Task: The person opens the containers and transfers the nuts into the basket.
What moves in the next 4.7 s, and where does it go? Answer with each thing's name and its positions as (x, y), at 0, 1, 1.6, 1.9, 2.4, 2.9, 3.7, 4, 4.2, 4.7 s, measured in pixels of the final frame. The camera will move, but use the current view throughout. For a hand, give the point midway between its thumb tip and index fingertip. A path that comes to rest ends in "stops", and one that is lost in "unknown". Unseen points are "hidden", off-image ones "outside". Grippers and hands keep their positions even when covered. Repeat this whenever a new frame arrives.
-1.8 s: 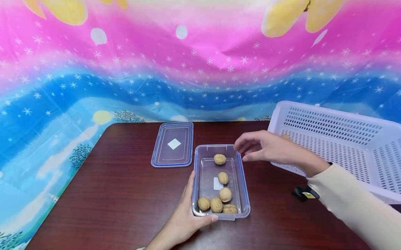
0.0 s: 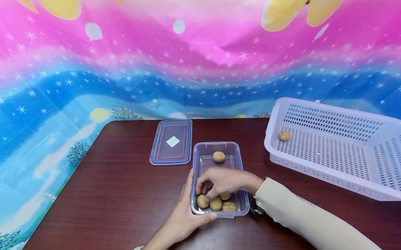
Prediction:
tan walnut: (202, 201) (202, 205) (204, 205) (204, 205) (205, 190) (217, 169) (255, 137) (272, 125) (282, 118) (295, 116)
right hand: (204, 200) (205, 208) (206, 208) (206, 208) (208, 191) (218, 171) (258, 137) (275, 125) (286, 117) (299, 115)

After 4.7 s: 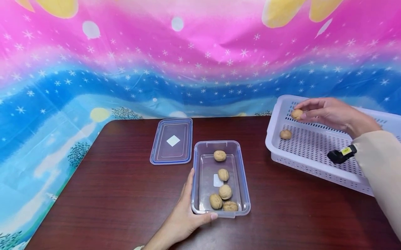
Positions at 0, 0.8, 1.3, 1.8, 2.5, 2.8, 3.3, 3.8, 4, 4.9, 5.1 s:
tan walnut: (297, 115) (298, 127) (295, 131) stops
right hand: (301, 113) (300, 127) (298, 129) (298, 130) (297, 120) (291, 114) (273, 124) (248, 154) (235, 166) (216, 191) (216, 193)

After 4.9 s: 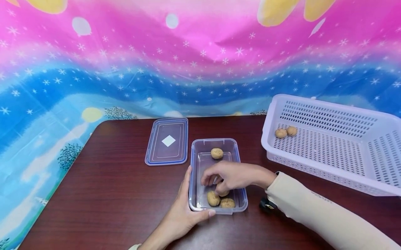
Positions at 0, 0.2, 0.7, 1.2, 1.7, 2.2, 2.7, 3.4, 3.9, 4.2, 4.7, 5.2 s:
tan walnut: (213, 199) (213, 199) (213, 199) (212, 200) (209, 200) (207, 197) (206, 193) (211, 181) (234, 161) (254, 145) (278, 130) (293, 119)
right hand: (213, 191) (212, 193) (212, 197) (211, 201) (209, 204) (207, 201) (205, 197) (209, 184) (234, 163) (256, 144) (280, 130) (295, 118)

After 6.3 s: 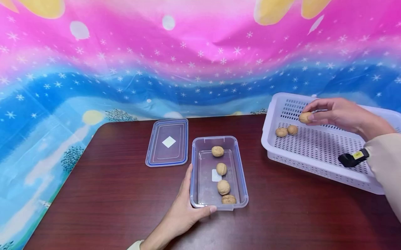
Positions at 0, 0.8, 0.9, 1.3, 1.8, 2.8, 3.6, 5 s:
tan walnut: (306, 117) (303, 129) (303, 131) (302, 135) stops
right hand: (308, 117) (306, 129) (305, 130) (304, 133) (307, 130) (272, 127) (239, 147) (212, 154)

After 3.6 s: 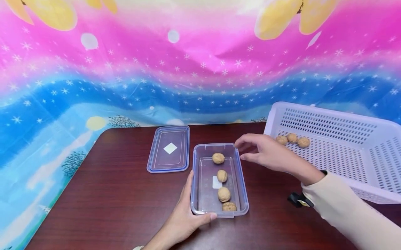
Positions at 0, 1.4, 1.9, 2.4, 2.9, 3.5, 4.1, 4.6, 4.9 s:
tan walnut: (218, 158) (216, 160) (213, 163) (209, 165) (208, 164) (206, 162) (220, 151) (243, 139) (263, 133)
right hand: (240, 153) (213, 160) (212, 161) (208, 166) (207, 167) (207, 164) (220, 152) (243, 140) (264, 134)

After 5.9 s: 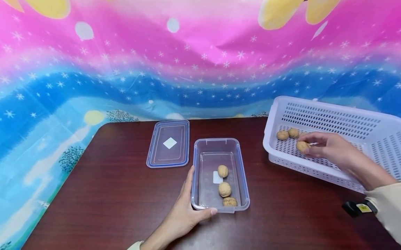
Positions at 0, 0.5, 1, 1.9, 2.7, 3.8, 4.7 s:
tan walnut: (303, 147) (303, 151) (302, 153) (305, 156) stops
right hand: (301, 144) (305, 149) (306, 152) (309, 151) (294, 134) (244, 151) (219, 174)

